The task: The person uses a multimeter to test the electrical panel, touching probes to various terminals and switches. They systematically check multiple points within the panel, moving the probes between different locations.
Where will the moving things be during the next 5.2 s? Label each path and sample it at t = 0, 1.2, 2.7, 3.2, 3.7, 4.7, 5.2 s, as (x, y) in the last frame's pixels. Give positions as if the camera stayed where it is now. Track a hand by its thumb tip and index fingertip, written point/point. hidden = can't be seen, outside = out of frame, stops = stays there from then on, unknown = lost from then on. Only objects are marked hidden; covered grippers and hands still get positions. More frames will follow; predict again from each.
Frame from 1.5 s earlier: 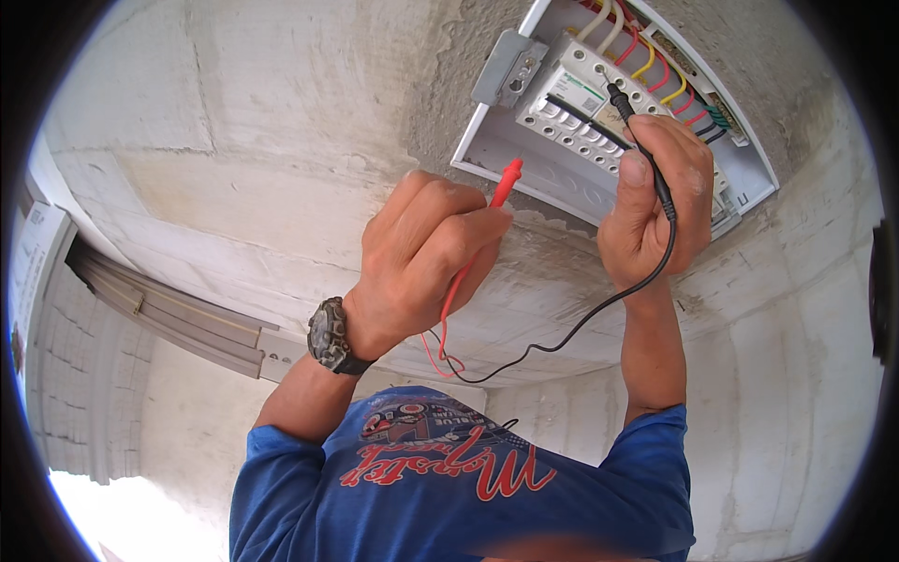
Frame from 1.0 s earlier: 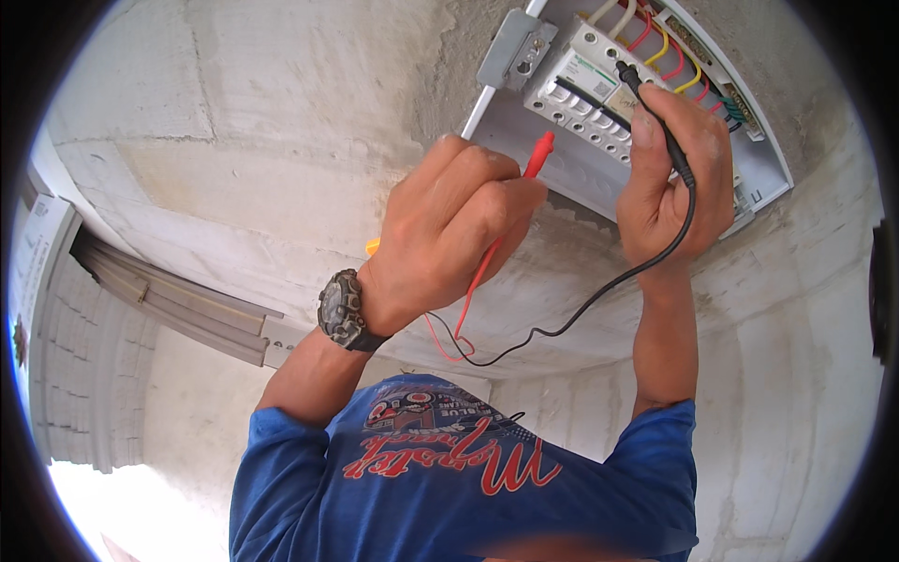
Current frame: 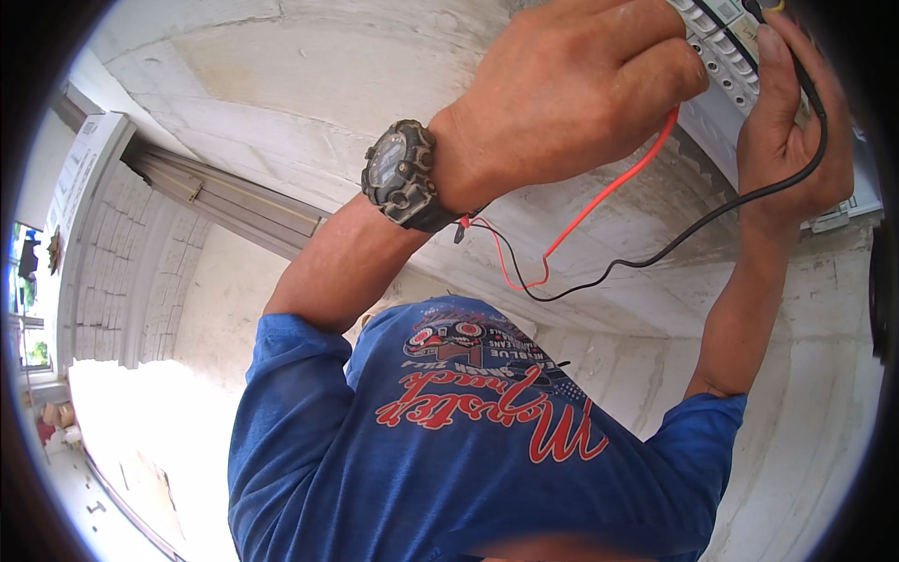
red test probe: (674, 110) (649, 104) (677, 135) (661, 96) (667, 124) (695, 140) (700, 129)
black test probe: (787, 51) (782, 89) hidden (770, 82) (794, 112) (819, 100) (818, 98)
left hand: (662, 69)/(683, 70) (634, 118)/(666, 112) (668, 97)/(691, 93) (643, 114)/(680, 106) (650, 135)/(688, 136) (701, 97)/(715, 101) (697, 87)/(716, 95)
right hand: (770, 44)/(776, 26) (752, 73)/(780, 57) unknown

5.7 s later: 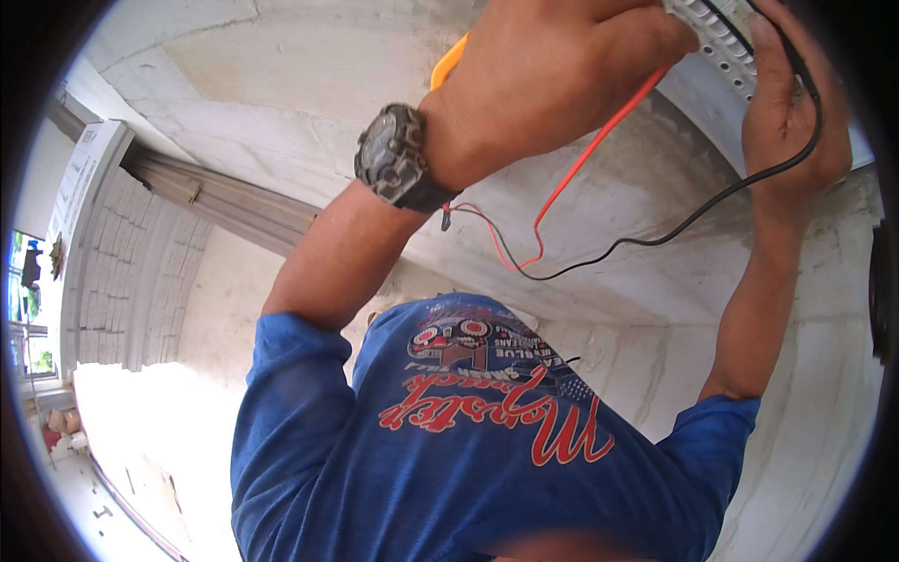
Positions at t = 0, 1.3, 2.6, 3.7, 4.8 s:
red test probe: (660, 72) (636, 86) (657, 99) (680, 87) (636, 96)
black test probe: (787, 45) (765, 61) (779, 58) hidden (761, 64)
left hand: (652, 45)/(680, 34) (646, 87)/(653, 64) (651, 110)/(667, 90) (683, 105)/(681, 76) (642, 100)/(651, 80)
right hand: (758, 34)/(762, 9) (728, 36)/(747, 13) (746, 39)/(769, 18) unknown

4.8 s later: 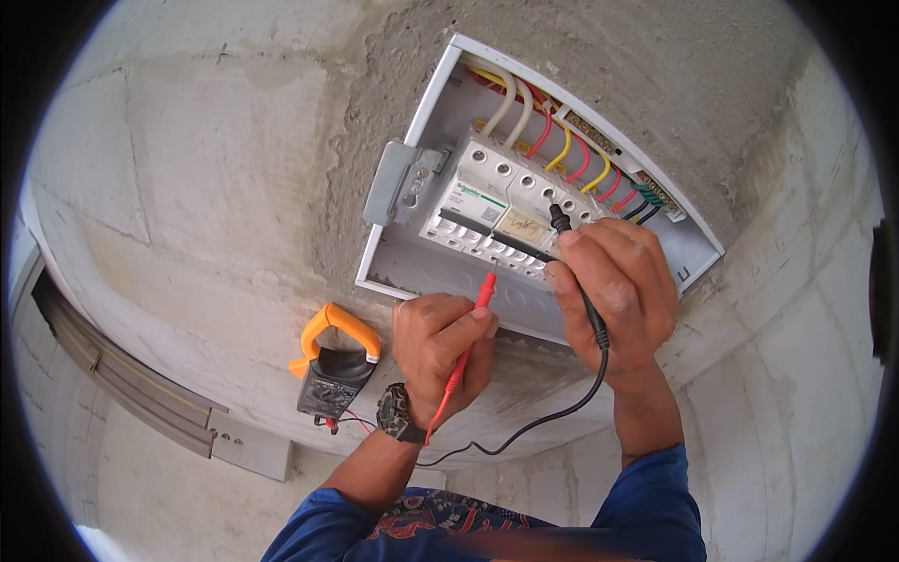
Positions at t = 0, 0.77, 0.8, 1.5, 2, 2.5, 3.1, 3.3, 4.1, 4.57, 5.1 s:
red test probe: (473, 323) (485, 332) (485, 332) (520, 314) (520, 310) (504, 324) (499, 320) (498, 319) (489, 319) (489, 332) (507, 330)
black test probe: (580, 275) (606, 286) (606, 286) (642, 240) (652, 227) (620, 281) (605, 283) (600, 282) (611, 295) (623, 299) (621, 283)
left hand: (480, 317)/(484, 312) (492, 329)/(499, 326) (492, 329)/(499, 327) (518, 318)/(515, 309) (524, 318)/(520, 307) (500, 318)/(518, 308) (500, 310)/(513, 307) (500, 311)/(512, 306) (499, 308)/(506, 305) (497, 321)/(505, 322) (515, 322)/(526, 320)
right hand: (537, 265)/(563, 240) (566, 268)/(595, 253) (565, 267)/(593, 252) (625, 232)/(632, 212) (640, 221)/(643, 204) (586, 254)/(602, 241) (565, 256)/(587, 246) (561, 257)/(583, 247) (569, 271)/(596, 260) (589, 275)/(611, 268) (586, 256)/(606, 250)

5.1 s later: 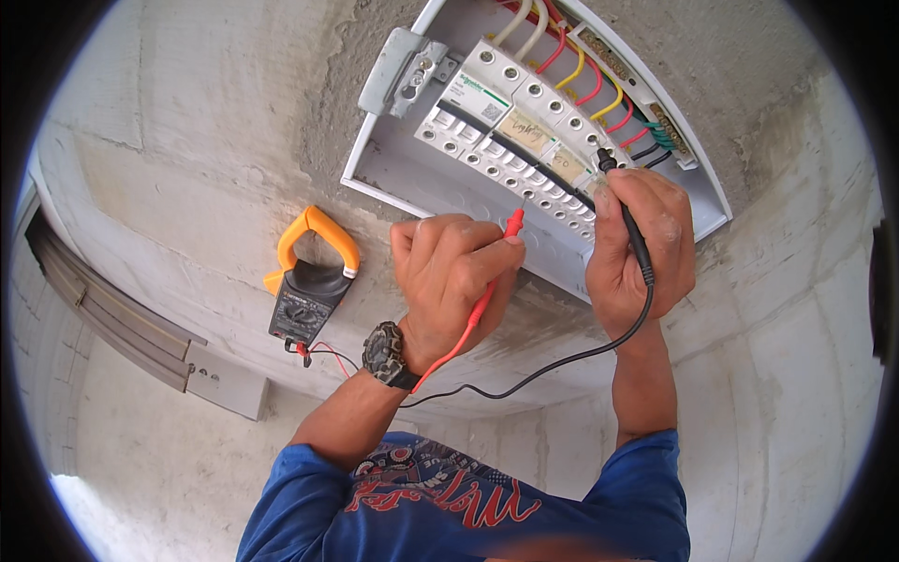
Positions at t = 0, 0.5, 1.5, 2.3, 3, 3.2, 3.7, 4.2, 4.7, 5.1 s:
red test probe: (499, 259) (538, 250) (505, 254) (506, 276) (513, 270) (525, 266) (549, 253) (526, 264) (516, 270) (521, 284)
black test probe: (628, 218) (652, 197) (618, 218) (636, 248) (636, 228) (640, 228) (659, 202) (631, 227) (639, 253) (642, 241)
left hand: (508, 255)/(521, 245) (534, 247)/(540, 235) (511, 240)/(531, 235) (513, 262)/(527, 262) (523, 252)/(539, 249) (530, 250)/(547, 243) (549, 250)/(552, 241) (530, 247)/(548, 244) (524, 252)/(539, 252) (531, 268)/(550, 267)
right hand: (592, 186)/(615, 177) (625, 179)/(637, 162) (581, 186)/(608, 175) (601, 217)/(631, 212) (604, 193)/(626, 187) (611, 195)/(630, 188) (637, 184)/(645, 168) (597, 197)/(622, 186) (607, 218)/(635, 211) (614, 209)/(639, 206)

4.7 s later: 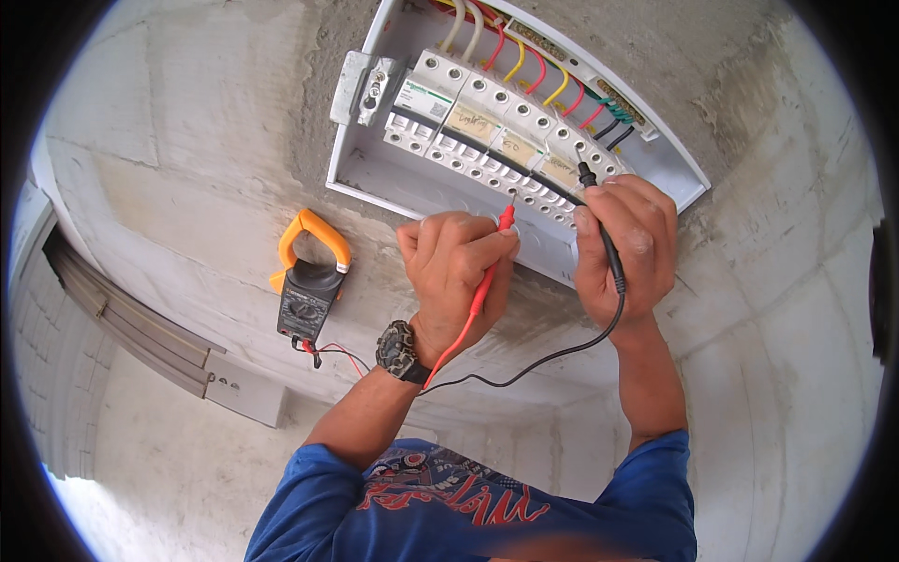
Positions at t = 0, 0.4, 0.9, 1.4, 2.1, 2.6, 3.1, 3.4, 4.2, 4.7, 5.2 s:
red test probe: (493, 259) (500, 272) (538, 250) (546, 242) (509, 261) (509, 275) (526, 271) (548, 261) (530, 269) (522, 286) (533, 283)
black test probe: (605, 229) (609, 218) (633, 195) (652, 183) (616, 222) (628, 229) (632, 225) (648, 209) (628, 230) (643, 242) (636, 236)
left hand: (503, 242)/(511, 238) (512, 258)/(523, 252) (536, 247)/(538, 236) (547, 244)/(546, 235) (519, 245)/(529, 238) (521, 267)/(531, 266) (532, 256)/(547, 248) (545, 260)/(554, 249) (531, 261)/(550, 249) (528, 274)/(547, 270) (534, 268)/(554, 263)
right hand: (573, 199)/(592, 186) (579, 190)/(598, 181) (607, 177)/(613, 165) (632, 169)/(639, 155) (583, 194)/(602, 185) (598, 201)/(618, 194) (601, 195)/(617, 189) (624, 190)/(634, 175) (599, 203)/(617, 193) (612, 215)/(635, 211) (602, 204)/(622, 197)

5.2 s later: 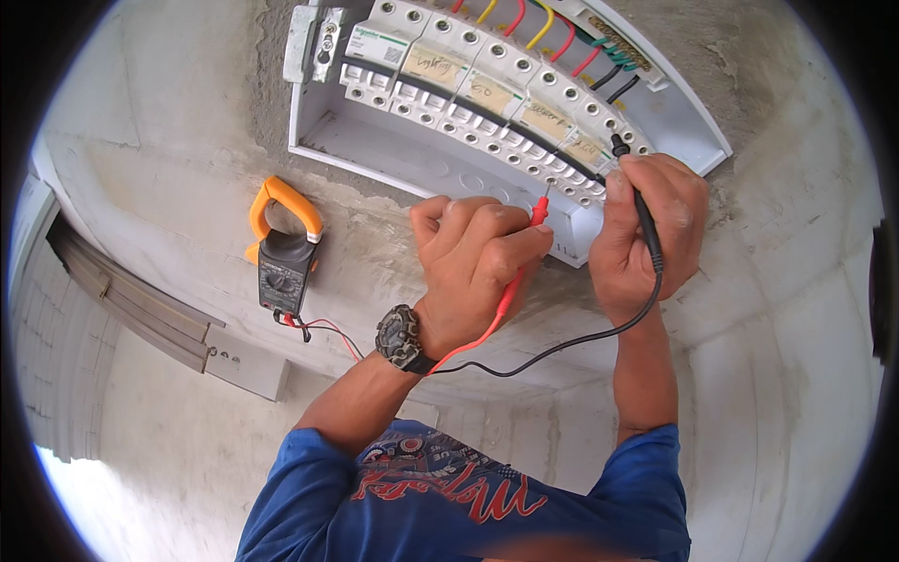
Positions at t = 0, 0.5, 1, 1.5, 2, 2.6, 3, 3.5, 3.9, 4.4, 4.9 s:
red test probe: (523, 256) (565, 236) (566, 234) (514, 241) (441, 322) (316, 309) (268, 278) (333, 229) (368, 214) (406, 203) (444, 194)
black test probe: (642, 205) (680, 180) (680, 181) (616, 196) (582, 347) (505, 396) (383, 366) (506, 146) (509, 123) (521, 116) (576, 103)
left hand: (527, 240)/(545, 234) (562, 236)/(567, 226) (565, 236)/(569, 227) (526, 229)/(548, 222) (443, 303)/(484, 299) (337, 300)/(341, 286) (295, 271)/(300, 242) (347, 239)/(368, 193) (380, 224)/(402, 171) (411, 205)/(439, 161) (446, 213)/(454, 159)
right hand: (603, 166)/(626, 157) (656, 155)/(663, 145) (655, 156)/(665, 143) (585, 165)/(607, 153) (548, 338)/(574, 330) (462, 394)/(487, 368) (356, 350)/(374, 330) (475, 126)/(495, 96) (481, 106)/(496, 78) (499, 98)/(507, 70) (553, 90)/(558, 69)

